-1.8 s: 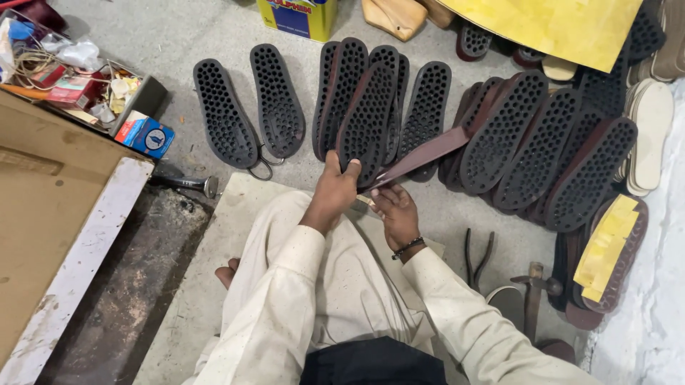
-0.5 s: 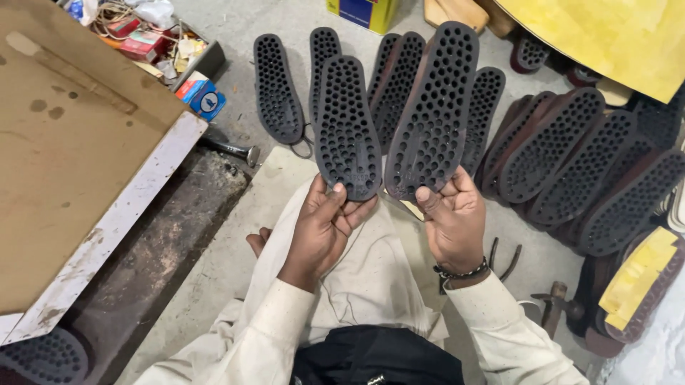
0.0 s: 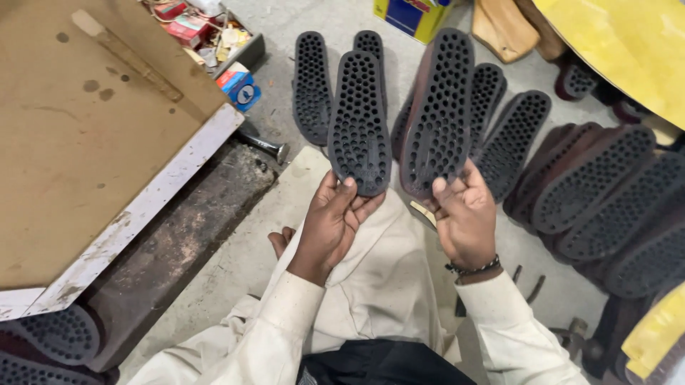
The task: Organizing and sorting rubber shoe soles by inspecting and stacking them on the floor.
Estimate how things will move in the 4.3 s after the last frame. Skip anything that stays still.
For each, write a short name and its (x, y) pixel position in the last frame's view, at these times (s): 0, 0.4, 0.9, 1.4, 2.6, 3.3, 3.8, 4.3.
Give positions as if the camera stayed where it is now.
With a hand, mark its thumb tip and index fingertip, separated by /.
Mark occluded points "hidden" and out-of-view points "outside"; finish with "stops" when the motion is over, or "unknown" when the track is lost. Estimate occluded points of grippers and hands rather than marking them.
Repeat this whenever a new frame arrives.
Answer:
black perforated rubber sole: (359, 123) (312, 85) (326, 87) (312, 82) (305, 83) stops
black perforated rubber sole: (439, 115) (373, 78) (373, 84) (369, 83) (363, 87) stops
black perforated rubber sole: (405, 123) (405, 123) (405, 123) (405, 123) (444, 99) (469, 83) (475, 74) (470, 65)
black perforated rubber sole: (482, 105) (482, 105) (482, 105) (482, 105) (482, 105) (477, 115) (520, 94) (521, 100)
left hand: (351, 178)/(354, 159) (309, 129)/(305, 120) (307, 130)/(301, 127) (303, 131)/(296, 130) (403, 147)/(380, 148) (433, 132)/(431, 129) (432, 133)/(432, 113) (425, 131)/(429, 107)
right hand: (437, 182)/(450, 156) (377, 122)/(394, 104) (363, 135)/(395, 121) (346, 130)/(386, 119) (458, 170)/(483, 165) (460, 169)/(474, 164) (488, 160)/(492, 148) (498, 161)/(500, 151)

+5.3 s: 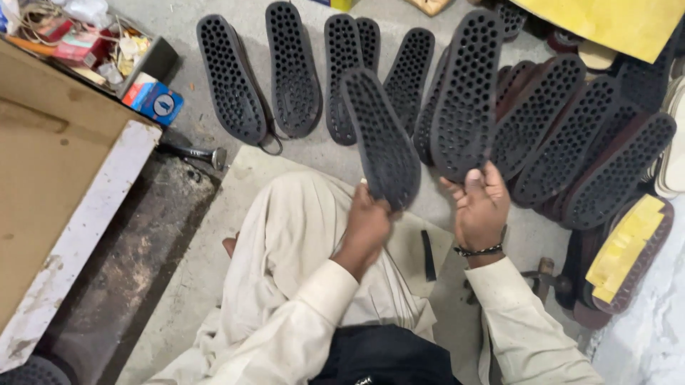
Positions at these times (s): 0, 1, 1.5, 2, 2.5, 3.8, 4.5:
black perforated rubber sole: (382, 139) (416, 193) (435, 224) (435, 224) hidden hidden hidden
black perforated rubber sole: (468, 96) (399, 170) (343, 190) (340, 192) (342, 194) (333, 188) (333, 188)
black perforated rubber sole: (341, 73) (341, 73) (341, 73) (341, 73) (344, 79) (412, 204) (415, 202)
left hand: (386, 203)/(382, 185) (446, 254)/(439, 243) (386, 251)/(368, 237) (379, 221)/(350, 201) (340, 186)/(319, 170) (393, 217)/(389, 199) (383, 205)/(369, 192)
right hand: (473, 169)/(473, 150) (453, 222)/(441, 208) (388, 223)/(384, 211) (379, 167)/(382, 154) (341, 110)/(375, 81) (443, 226)/(448, 211) (441, 215)/(451, 199)

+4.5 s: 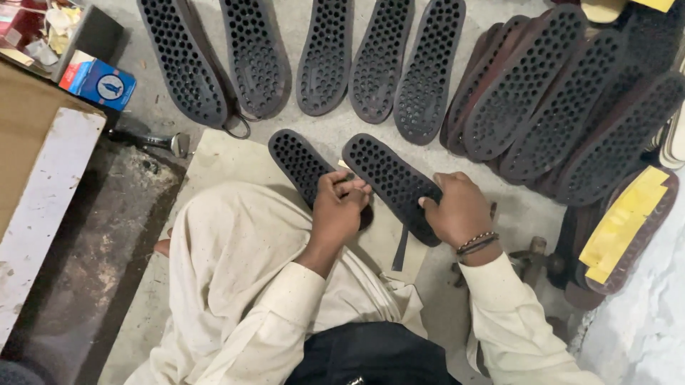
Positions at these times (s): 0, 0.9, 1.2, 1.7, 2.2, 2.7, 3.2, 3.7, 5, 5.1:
black perforated rubber sole: (429, 70) (405, 69) (330, 94) (312, 166) stops
left hand: (358, 192)/(345, 177) (339, 153)/(333, 138) (308, 178)/(315, 171) (325, 223)/(315, 214) (323, 209)/(317, 203) (326, 208)/(321, 202) (339, 190)/(349, 172) (316, 173)/(329, 167) (341, 174)/(348, 172) (330, 171)/(342, 162)
right hand: (425, 199)/(436, 180) (403, 88)/(430, 75) (346, 140)/(344, 123) (335, 202)/(329, 175) (349, 215)/(353, 181) (350, 208)/(348, 178) (369, 184)/(365, 179) (414, 149)/(410, 145) (383, 156)/(381, 147) (388, 147)/(389, 135)

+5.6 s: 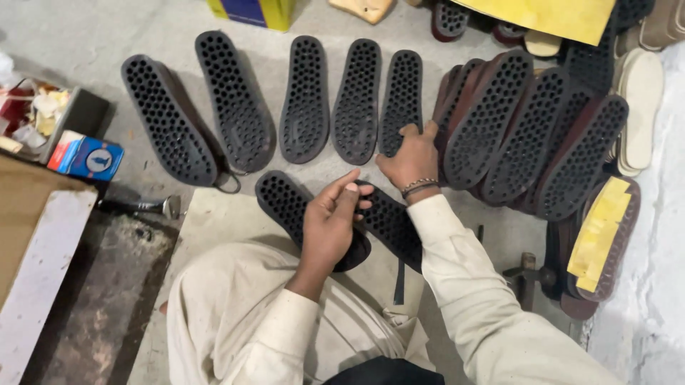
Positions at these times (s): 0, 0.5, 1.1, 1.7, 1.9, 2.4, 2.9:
black perforated rubber sole: (393, 225) (393, 225) (393, 225) (376, 221) (377, 222) (395, 220) (424, 215)
black perforated rubber sole: (302, 214) (302, 214) (302, 214) (312, 219) (312, 221) (330, 219) (324, 212)
black perforated rubber sole: (401, 105) (405, 96) (361, 89) (366, 97) stops
left hand: (350, 189)/(355, 171) (339, 187)/(343, 173) (321, 184)/(329, 179) (314, 211)/(273, 229) (318, 212)/(287, 230) (330, 216)/(314, 226) (318, 204)/(299, 220)
right hand: (379, 159)/(401, 136) (374, 142)/(403, 127) (336, 133)/(362, 121) (381, 252)/(391, 175) (391, 250)/(399, 183) (410, 249)/(422, 183) (427, 248)/(451, 182)

